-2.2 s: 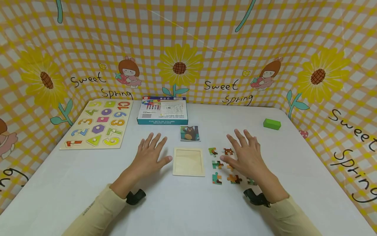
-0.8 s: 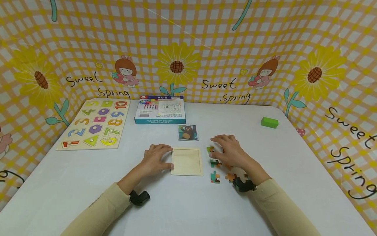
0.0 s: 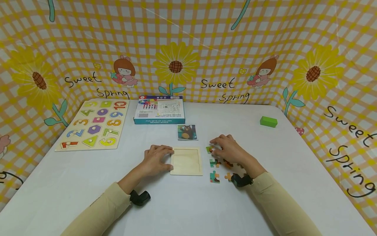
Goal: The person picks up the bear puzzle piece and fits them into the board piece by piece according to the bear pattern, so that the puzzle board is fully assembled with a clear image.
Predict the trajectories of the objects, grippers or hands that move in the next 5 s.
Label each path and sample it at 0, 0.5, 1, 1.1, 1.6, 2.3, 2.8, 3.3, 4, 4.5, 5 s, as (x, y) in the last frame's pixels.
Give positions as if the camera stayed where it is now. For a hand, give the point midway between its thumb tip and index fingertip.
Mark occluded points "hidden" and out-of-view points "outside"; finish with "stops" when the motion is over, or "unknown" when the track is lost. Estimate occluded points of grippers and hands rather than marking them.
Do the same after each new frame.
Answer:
light green corner puzzle piece: (210, 149) (210, 149) (210, 150) (210, 150) (209, 149) (202, 147) (191, 150) (184, 153) (181, 154) stops
right hand: (221, 147) (222, 149) (222, 149) (222, 149) (222, 149) (215, 147) (205, 150) (197, 154) (194, 154) stops

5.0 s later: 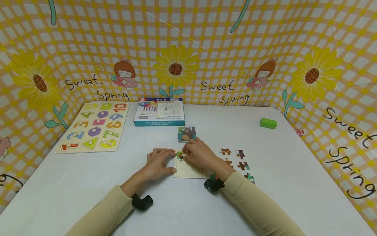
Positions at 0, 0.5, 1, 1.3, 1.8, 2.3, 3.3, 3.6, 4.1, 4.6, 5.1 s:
brown bear face puzzle piece: (226, 152) (226, 152) (226, 152) (226, 152) (226, 152) (225, 152) (225, 152) (225, 152) (221, 150) (212, 150) (200, 152)
right hand: (193, 155) (196, 153) (214, 149) (225, 148) (235, 150) (237, 150) (236, 151) (236, 151) (232, 150) (223, 150) (211, 152)

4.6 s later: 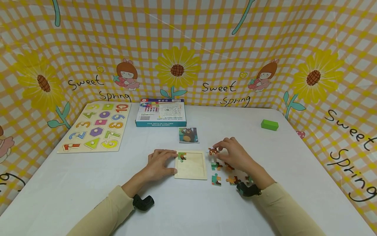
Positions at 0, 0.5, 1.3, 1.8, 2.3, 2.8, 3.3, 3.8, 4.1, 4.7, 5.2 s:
brown bear face puzzle piece: (213, 151) (201, 153) (190, 155) stops
right hand: (224, 151) (213, 153) (203, 154) (202, 155) (201, 156) (199, 155) (198, 156) (198, 156) (198, 156) (198, 155) (211, 148)

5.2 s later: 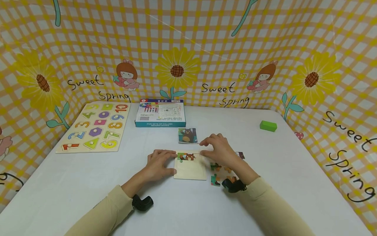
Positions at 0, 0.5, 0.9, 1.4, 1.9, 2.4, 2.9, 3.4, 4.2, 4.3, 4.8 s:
dark purple corner puzzle piece: (241, 155) (241, 155) (241, 155) (240, 156) (240, 155) (240, 155) (241, 155) (241, 154) (224, 154) (220, 153) (206, 156)
right hand: (210, 149) (232, 147) (245, 150) (250, 154) (250, 155) (250, 154) (251, 155) (250, 153) (232, 152) (229, 152) (216, 156)

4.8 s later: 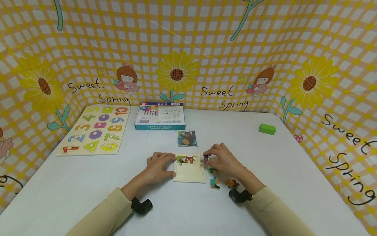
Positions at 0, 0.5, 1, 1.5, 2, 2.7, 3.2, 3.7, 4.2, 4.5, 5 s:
dark purple corner puzzle piece: (205, 159) (200, 158) stops
right hand: (215, 158) (210, 157) (208, 158) (207, 159) (207, 159) (205, 160) (204, 160) (205, 161) (209, 158) (218, 159) (225, 167)

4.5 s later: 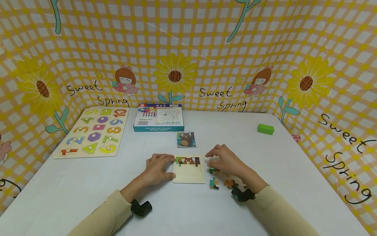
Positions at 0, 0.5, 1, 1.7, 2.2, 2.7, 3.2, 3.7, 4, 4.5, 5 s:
teal edge puzzle piece: (213, 170) (213, 170) (214, 169) (213, 169) (214, 170) (211, 168) (199, 169) (187, 167) (183, 167) stops
right hand: (216, 160) (224, 168) (224, 169) (224, 169) (224, 169) (221, 167) (210, 166) (199, 166) (195, 166) (192, 166) (191, 166)

